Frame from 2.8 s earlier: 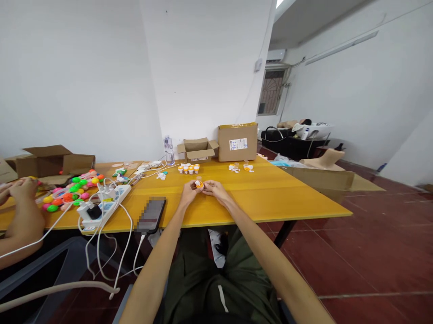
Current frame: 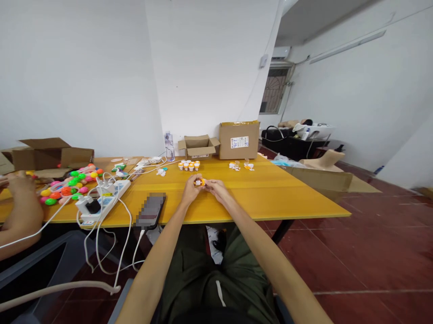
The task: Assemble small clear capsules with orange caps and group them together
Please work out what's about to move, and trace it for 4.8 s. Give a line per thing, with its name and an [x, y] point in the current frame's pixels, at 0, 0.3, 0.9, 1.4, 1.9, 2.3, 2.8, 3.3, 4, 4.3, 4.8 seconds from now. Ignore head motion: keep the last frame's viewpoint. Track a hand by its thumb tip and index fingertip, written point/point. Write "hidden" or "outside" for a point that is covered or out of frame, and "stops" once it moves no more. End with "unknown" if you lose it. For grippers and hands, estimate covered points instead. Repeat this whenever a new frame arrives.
orange and white capsule cap: [201, 183] [201, 182] [202, 182] [192, 179] [199, 184] stops
small clear capsule: [200, 176] [200, 176] [200, 176] [200, 176] [210, 181] [206, 181] [205, 182] [205, 183] stops
right hand: [202, 182]/[204, 184] [202, 182]/[205, 183] [202, 181]/[205, 184] [203, 179]/[198, 172] [207, 182]/[207, 178] [203, 183]/[206, 178] [204, 186]/[205, 181] [203, 188]/[204, 183] [202, 185]/[201, 186] [201, 189]/[202, 183] [201, 187]/[201, 187]

